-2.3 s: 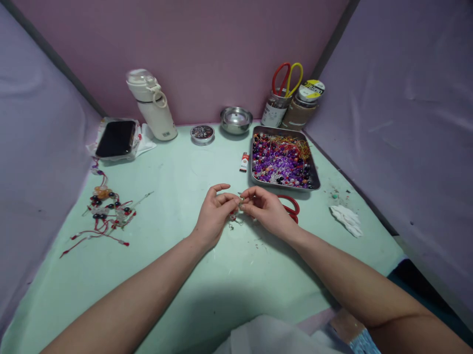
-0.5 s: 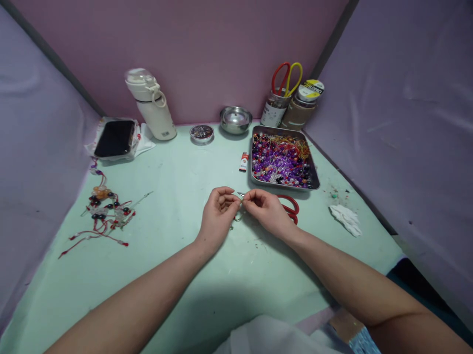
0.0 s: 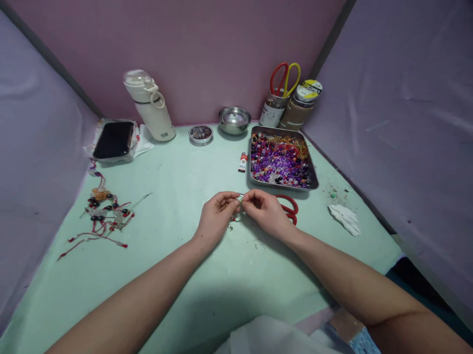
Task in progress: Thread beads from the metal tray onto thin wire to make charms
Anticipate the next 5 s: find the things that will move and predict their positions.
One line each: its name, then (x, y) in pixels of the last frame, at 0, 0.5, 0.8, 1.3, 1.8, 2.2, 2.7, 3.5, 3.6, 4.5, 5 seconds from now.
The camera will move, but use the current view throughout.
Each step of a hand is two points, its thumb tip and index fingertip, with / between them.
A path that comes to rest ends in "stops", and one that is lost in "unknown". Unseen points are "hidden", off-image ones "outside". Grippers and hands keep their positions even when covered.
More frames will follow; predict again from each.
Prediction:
left hand: (242, 200)/(240, 197) (241, 203)/(236, 194) (239, 201)/(231, 194) (238, 200)/(226, 193) (238, 199)/(227, 193) (239, 201)/(229, 193) (237, 203)/(235, 198) (239, 203)/(232, 193) (238, 203)/(232, 193) (239, 200)/(240, 198) (236, 201)/(239, 202)

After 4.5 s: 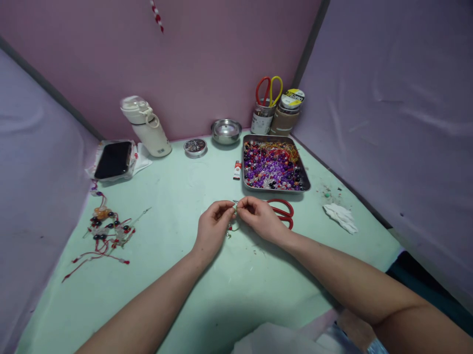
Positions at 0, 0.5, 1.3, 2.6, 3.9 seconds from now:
left hand: (234, 208)/(235, 206) (232, 209)/(235, 210) (229, 206)/(231, 207) (228, 207)/(230, 208) (213, 201)/(214, 196)

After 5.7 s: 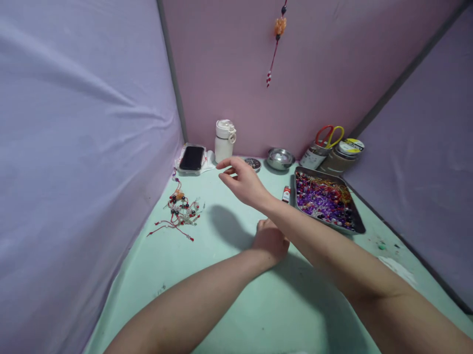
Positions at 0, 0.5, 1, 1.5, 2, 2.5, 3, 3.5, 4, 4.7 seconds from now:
thin clear beading wire: hidden (293, 195) (282, 170) (273, 174) (265, 176) (257, 179) (246, 154) (257, 151) (272, 201) (267, 202)
left hand: (284, 234)/(291, 222) (303, 254)/(309, 259) (273, 183)/(272, 185) (255, 188)/(253, 185) (244, 201)/(246, 203) (257, 178)/(255, 184) (245, 152)/(244, 155) (258, 149)/(256, 153) (276, 204)/(274, 208) (270, 191)/(266, 203)
right hand: (222, 173)/(217, 169) (293, 195)/(291, 195) (288, 168)/(284, 172) (300, 162)/(298, 165) (298, 165)/(298, 168) (293, 170)/(291, 171) (292, 174)/(287, 171) (284, 176)/(278, 161) (276, 201)/(274, 207) (274, 220)/(273, 221)

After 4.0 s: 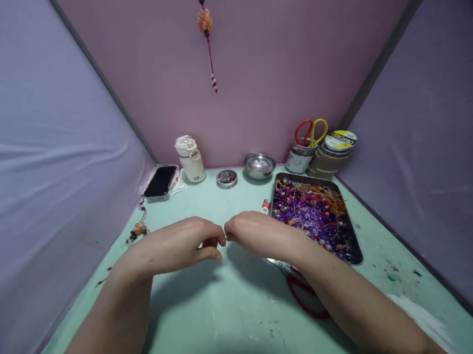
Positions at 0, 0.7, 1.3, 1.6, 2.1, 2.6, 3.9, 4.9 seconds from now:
thin clear beading wire: (225, 239) (214, 245) (210, 243) (223, 227) (275, 201) (282, 194) (275, 194) (273, 201)
left hand: (219, 251)/(224, 251) (211, 233)/(211, 247) (198, 215)/(203, 218) (191, 207)/(194, 209) (227, 217)/(224, 213) (200, 202)/(201, 206) (181, 194)/(182, 198) (238, 201)/(242, 199)
right hand: (234, 236)/(234, 242) (224, 268)/(226, 267) (225, 296)/(231, 291) (249, 254)/(259, 256) (271, 181)/(273, 184) (286, 157)/(288, 163) (275, 191)/(282, 194) (272, 199)/(278, 200)

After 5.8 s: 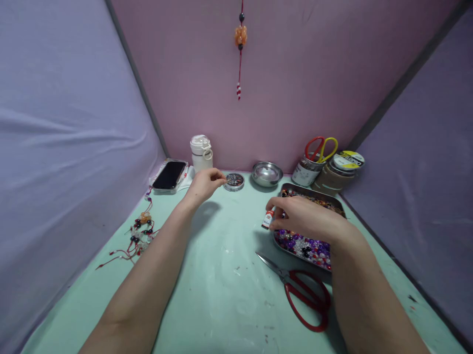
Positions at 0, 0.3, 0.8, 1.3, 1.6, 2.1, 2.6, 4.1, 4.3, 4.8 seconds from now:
thin clear beading wire: (228, 182) (225, 182) (219, 200) (212, 204) (214, 201) (220, 191) (226, 191) (222, 215) (224, 216) (228, 215)
left hand: (225, 180)/(225, 182) (223, 181)/(223, 182) (215, 200)/(215, 202) (205, 205)/(205, 207) (207, 207)/(209, 210) (216, 188)/(221, 186) (216, 191)/(221, 188) (220, 201)/(218, 202) (222, 208)/(223, 210) (230, 212)/(227, 216)
right hand: (272, 223)/(268, 215) (267, 218)/(264, 207) (256, 205)/(255, 204) (241, 186)/(237, 189) (227, 192)/(222, 193) (221, 195)/(220, 198) (231, 189)/(231, 192) (224, 218)/(221, 217) (226, 216)/(224, 216) (230, 212)/(230, 212)

